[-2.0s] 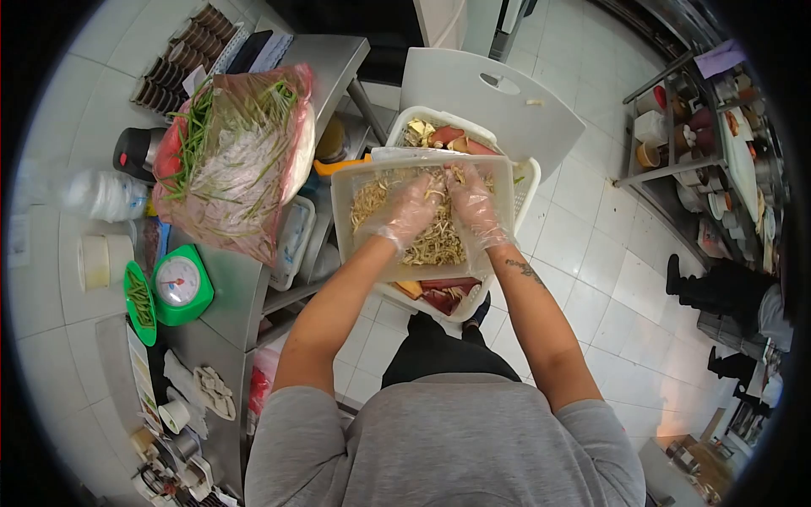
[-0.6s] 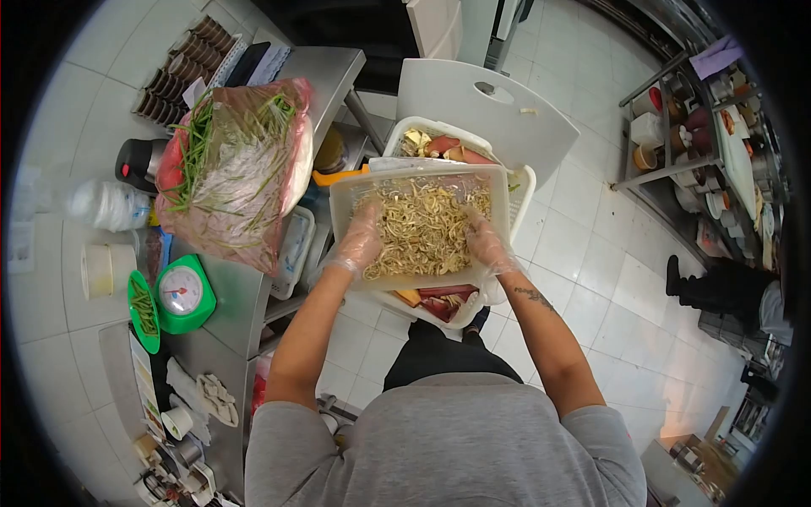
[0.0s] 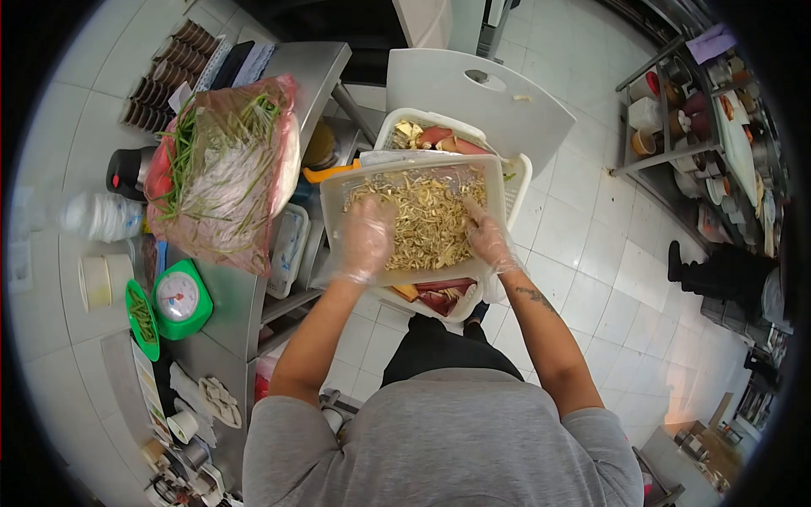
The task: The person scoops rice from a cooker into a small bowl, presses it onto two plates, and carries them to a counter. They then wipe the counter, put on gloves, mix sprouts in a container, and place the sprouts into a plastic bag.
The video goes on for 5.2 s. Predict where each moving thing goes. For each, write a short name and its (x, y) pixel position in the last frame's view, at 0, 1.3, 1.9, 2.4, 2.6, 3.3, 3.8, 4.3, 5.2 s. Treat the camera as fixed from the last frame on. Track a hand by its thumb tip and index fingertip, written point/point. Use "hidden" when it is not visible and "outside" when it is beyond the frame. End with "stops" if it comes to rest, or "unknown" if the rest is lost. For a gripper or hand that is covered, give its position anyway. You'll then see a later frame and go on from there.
left hand: (392, 228)/(388, 217) (412, 200)/(410, 198) (418, 204)/(416, 197) (398, 123)/(395, 122) (398, 139)/(399, 132) (412, 209)/(410, 212) (414, 193)/(414, 193) (411, 151)/(411, 153) (387, 207)/(381, 193)
right hand: (466, 220)/(464, 208) (441, 220)/(444, 194) (431, 208)/(432, 204) (463, 204)/(459, 187) (475, 226)/(471, 205) (457, 235)/(461, 220) (428, 214)/(427, 202) (464, 241)/(461, 229) (450, 227)/(467, 192)

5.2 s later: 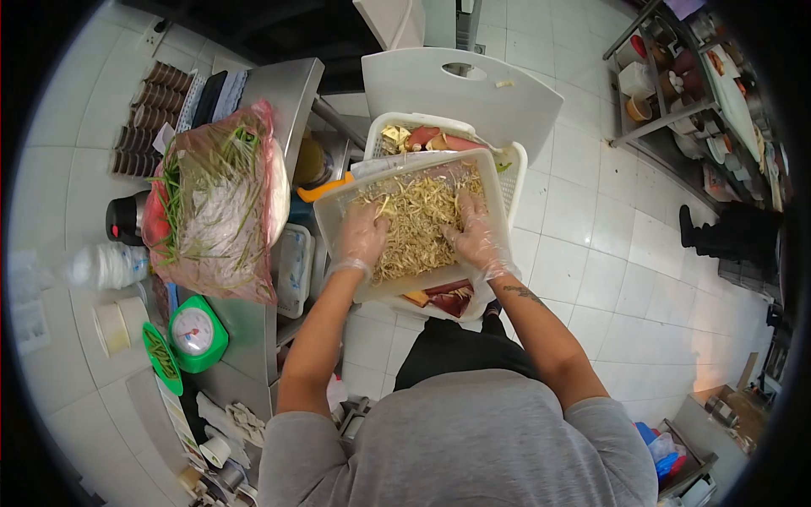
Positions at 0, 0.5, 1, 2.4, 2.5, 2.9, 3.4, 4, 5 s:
pile of pale sprouts: (416, 223) (414, 225) (409, 228) (408, 214) (406, 217) (399, 229) (423, 219) (413, 222) (409, 227)
left hand: (383, 217)/(375, 204) (405, 198)/(397, 181) (391, 205)/(385, 192) (413, 249)/(393, 223) (395, 244)/(383, 216) (368, 224)/(357, 211) (410, 222)/(416, 205) (385, 231)/(386, 225) (420, 192)/(424, 179)
right hand: (449, 229)/(462, 190) (416, 211)/(408, 184) (426, 203)/(425, 193) (412, 250)/(435, 213) (405, 243)/(423, 213) (415, 219)/(423, 203) (454, 229)/(458, 219) (454, 229)/(462, 223) (428, 192)/(431, 177)

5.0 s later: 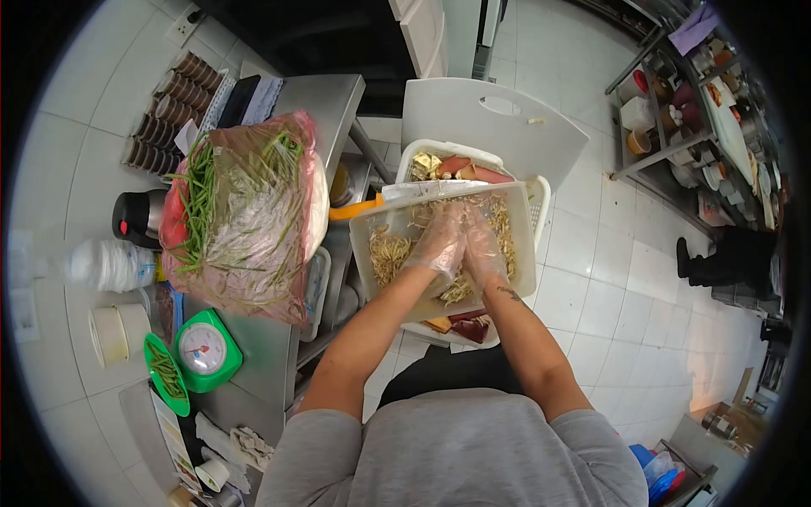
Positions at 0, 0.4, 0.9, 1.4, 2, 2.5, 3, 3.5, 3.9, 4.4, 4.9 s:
pile of pale sprouts: (444, 253) (452, 254) (456, 249) (446, 250) (456, 248) (454, 252) (441, 253) (453, 246) (448, 256) (445, 244) (437, 237)
left hand: (460, 219)/(463, 207) (437, 229)/(432, 227) (433, 229)/(429, 215) (417, 269)/(396, 248) (408, 249)/(400, 238) (430, 250)/(430, 222) (404, 250)/(409, 222) (435, 234)/(440, 217) (434, 240)/(432, 230) (444, 263)/(455, 257) (489, 277)/(500, 270)
right hand: (465, 219)/(465, 206) (462, 227)/(462, 212) (442, 243)/(442, 219) (465, 260)/(487, 229) (424, 255)/(436, 246) (475, 248)/(476, 245) (468, 243)/(490, 218) (447, 221)/(443, 214) (464, 231)/(460, 218) (491, 236)/(489, 230) (488, 212)/(485, 214)

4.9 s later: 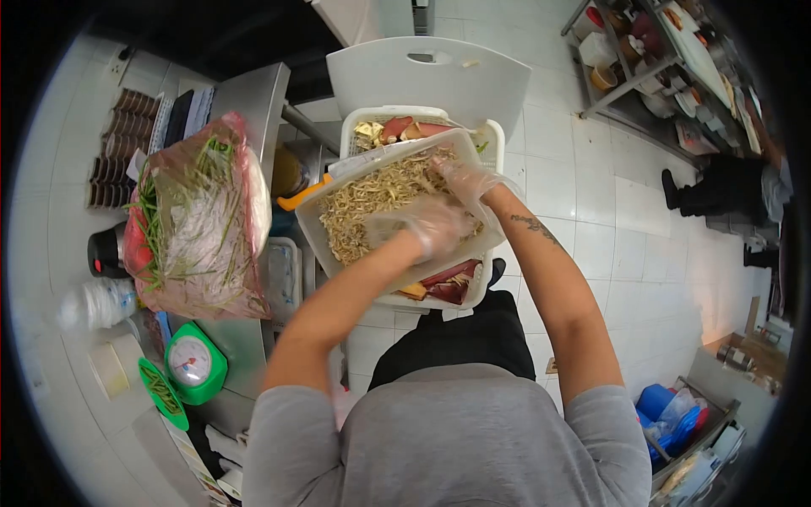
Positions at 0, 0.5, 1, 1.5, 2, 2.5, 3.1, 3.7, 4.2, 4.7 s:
pile of pale sprouts: (387, 203) (403, 214) (399, 223) (402, 219) (403, 212) (395, 222) (392, 215) (379, 228) (387, 220) (392, 210)
left hand: (448, 233)/(460, 224) (366, 220)/(370, 205) (380, 201)/(382, 184) (377, 222)/(361, 197) (362, 245)/(354, 222) (358, 232)/(358, 205) (385, 229)/(387, 220) (350, 218)/(344, 190) (370, 243)/(356, 229) (395, 233)/(391, 210)
right hand: (434, 166)/(435, 169) (435, 197)/(442, 187) (389, 181)/(390, 178) (424, 202)/(429, 197) (427, 234)/(434, 228) (407, 224)/(395, 208) (398, 219)/(393, 204) (363, 218)/(360, 192) (396, 213)/(411, 187) (389, 231)/(405, 215)

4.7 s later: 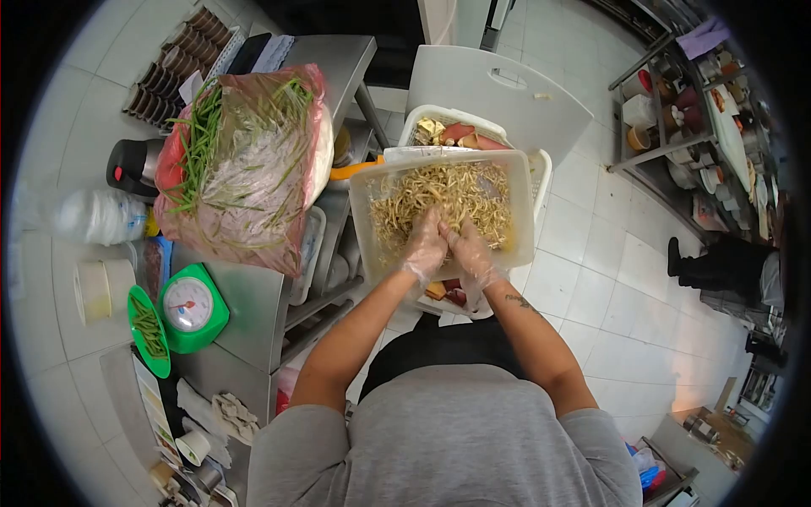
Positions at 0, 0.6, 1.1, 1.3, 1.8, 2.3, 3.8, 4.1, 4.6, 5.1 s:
pile of pale sprouts: (441, 205) (440, 217) (441, 213) (444, 216) (455, 217) (451, 217) (451, 206) stops
clear plastic glove: hidden hidden hidden hidden hidden hidden (493, 241) (488, 240) (517, 245) (511, 231)
left hand: (440, 228)/(441, 206) (426, 206)/(416, 188) (407, 208)/(389, 189) (430, 178)/(412, 167) (449, 184)/(453, 163) (441, 218)/(443, 186) (476, 222)/(473, 215) (460, 219)/(463, 210) (442, 212)/(439, 203) (456, 215)/(452, 202)
right hand: (440, 223)/(452, 214) (463, 189)/(474, 202) (468, 188)/(480, 189) (448, 174)/(451, 167) (457, 180)/(465, 167) (473, 194)/(473, 184) (465, 204)/(451, 204) (466, 205)/(449, 206) (486, 195)/(461, 198) (488, 197)/(474, 198)

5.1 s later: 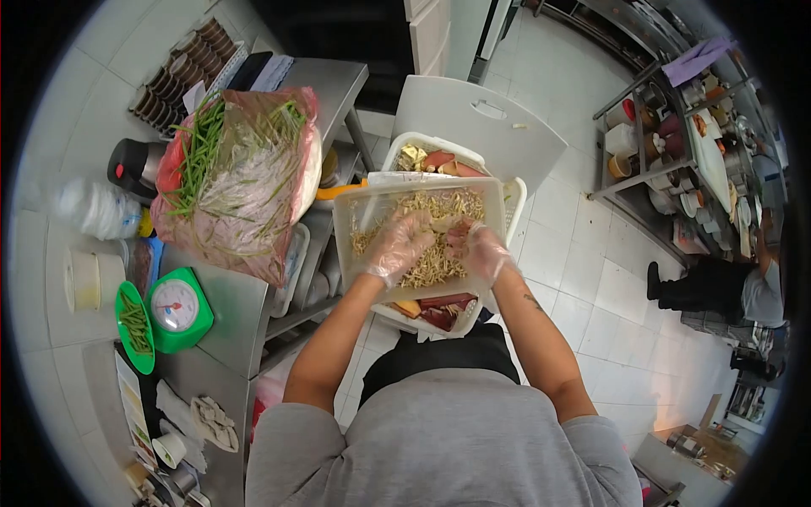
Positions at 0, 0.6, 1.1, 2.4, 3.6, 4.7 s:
clear plastic glove: (483, 253) (445, 252) (480, 252) (565, 59) outside hidden
left hand: (430, 237)/(428, 225) (437, 246)/(433, 240) (459, 247)/(448, 241) (522, 111)/(523, 114) (453, 61)/(456, 66) (503, 123)/(504, 126)
right hand: (462, 221)/(449, 222) (462, 257)/(455, 248) (499, 256)/(486, 224) (570, 51)/(556, 52) outside (458, 59)/(455, 69)

